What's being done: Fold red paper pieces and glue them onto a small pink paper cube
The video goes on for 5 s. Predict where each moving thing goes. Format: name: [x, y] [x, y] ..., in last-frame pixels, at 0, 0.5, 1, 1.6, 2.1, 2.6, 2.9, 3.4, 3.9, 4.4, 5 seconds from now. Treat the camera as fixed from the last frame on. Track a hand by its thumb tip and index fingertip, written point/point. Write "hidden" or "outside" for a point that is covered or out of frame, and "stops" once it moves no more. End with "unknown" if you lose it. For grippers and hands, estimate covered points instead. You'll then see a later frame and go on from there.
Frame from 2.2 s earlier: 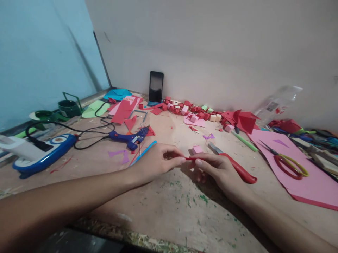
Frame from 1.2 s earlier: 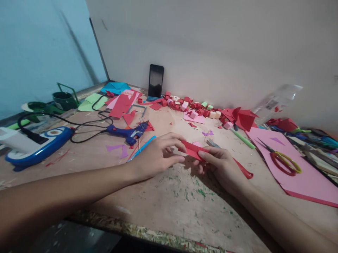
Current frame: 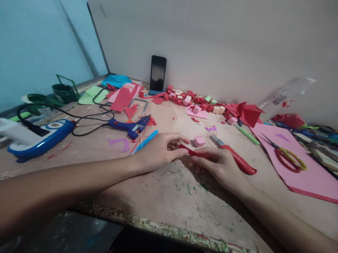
left hand: [188, 154]/[192, 150] [188, 154]/[186, 162] [187, 154]/[187, 162] [188, 154]/[185, 163] [188, 155]/[187, 164] [188, 152]/[191, 152] [191, 150]/[191, 154] [190, 151]/[193, 154] [190, 154]/[192, 159] [188, 152]/[191, 158] [187, 152]/[184, 162]
right hand: [190, 157]/[188, 162] [191, 156]/[187, 164] [190, 157]/[188, 165] [191, 156]/[189, 166] [194, 153]/[188, 156] [193, 153]/[186, 153] [195, 153]/[190, 150] [194, 151]/[186, 155] [192, 154]/[186, 155] [193, 153]/[190, 161] [194, 153]/[188, 162]

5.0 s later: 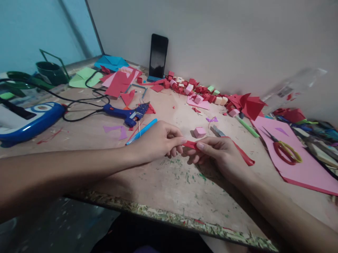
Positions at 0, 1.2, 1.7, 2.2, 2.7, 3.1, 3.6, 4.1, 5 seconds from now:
left hand: [187, 142]/[184, 152] [190, 149]/[190, 156] [189, 146]/[184, 154] [191, 147]/[193, 150] [192, 146]/[190, 153] [192, 145]/[193, 147] [184, 144]/[191, 150] [187, 146]/[190, 151] [190, 153]/[191, 158]
right hand: [194, 143]/[188, 152] [188, 153]/[187, 159] [194, 147]/[195, 162] [199, 146]/[199, 159] [194, 147]/[187, 152] [191, 148]/[184, 148] [193, 146]/[191, 159] [192, 146]/[191, 158] [193, 149]/[192, 160]

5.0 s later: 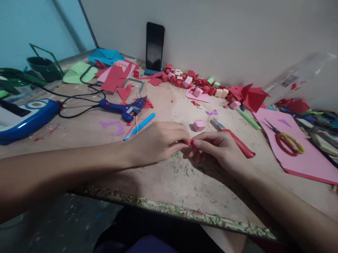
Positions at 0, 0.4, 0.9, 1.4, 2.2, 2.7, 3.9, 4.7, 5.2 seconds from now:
red paper strip: [192, 143] [196, 151] [193, 149] [191, 145] [193, 140] [191, 143] [191, 144] [192, 139] [192, 139]
left hand: [187, 146]/[189, 151] [190, 148]/[192, 150] [189, 146]/[191, 146] [190, 144]/[189, 149] [187, 138]/[186, 144] [187, 142]/[189, 146] [186, 144]/[181, 150] [184, 136]/[187, 142] [184, 137]/[183, 146]
right hand: [191, 142]/[190, 153] [189, 145]/[191, 154] [189, 142]/[189, 158] [189, 142]/[187, 154] [191, 144]/[186, 148] [192, 145]/[186, 151] [193, 147]/[188, 152] [196, 142]/[190, 146] [197, 141]/[189, 147]

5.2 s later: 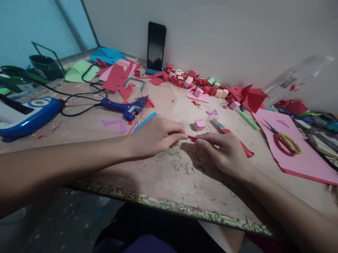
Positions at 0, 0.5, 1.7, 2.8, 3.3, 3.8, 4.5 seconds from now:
red paper strip: [192, 138] [192, 137] [192, 141] [192, 149] [194, 149] [193, 146] [191, 146]
left hand: [185, 137]/[183, 145] [187, 135]/[183, 145] [187, 141]/[191, 145] [190, 147]/[194, 149] [190, 145]/[193, 150] [189, 144]/[193, 147] [190, 144]/[195, 147]

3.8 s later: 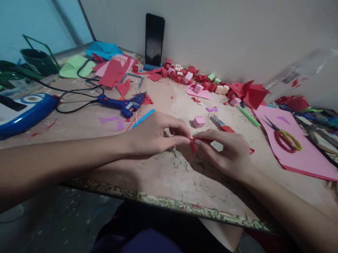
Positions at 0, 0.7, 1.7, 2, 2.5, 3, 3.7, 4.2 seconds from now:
red paper strip: [192, 143] [190, 143] [190, 143] [190, 142] [191, 141] [194, 133] stops
left hand: [188, 141]/[192, 144] [189, 141]/[195, 144] [188, 141]/[192, 142] [190, 142]/[191, 142] [187, 140]/[191, 140] [192, 133]/[192, 135] [190, 135]/[191, 138] [193, 134]/[190, 136]
right hand: [197, 141]/[193, 142] [197, 140]/[193, 144] [195, 143]/[189, 145] [194, 142]/[187, 142] [197, 140]/[191, 139] [190, 143]/[191, 140] [194, 139]/[194, 140] [195, 138]/[197, 131]

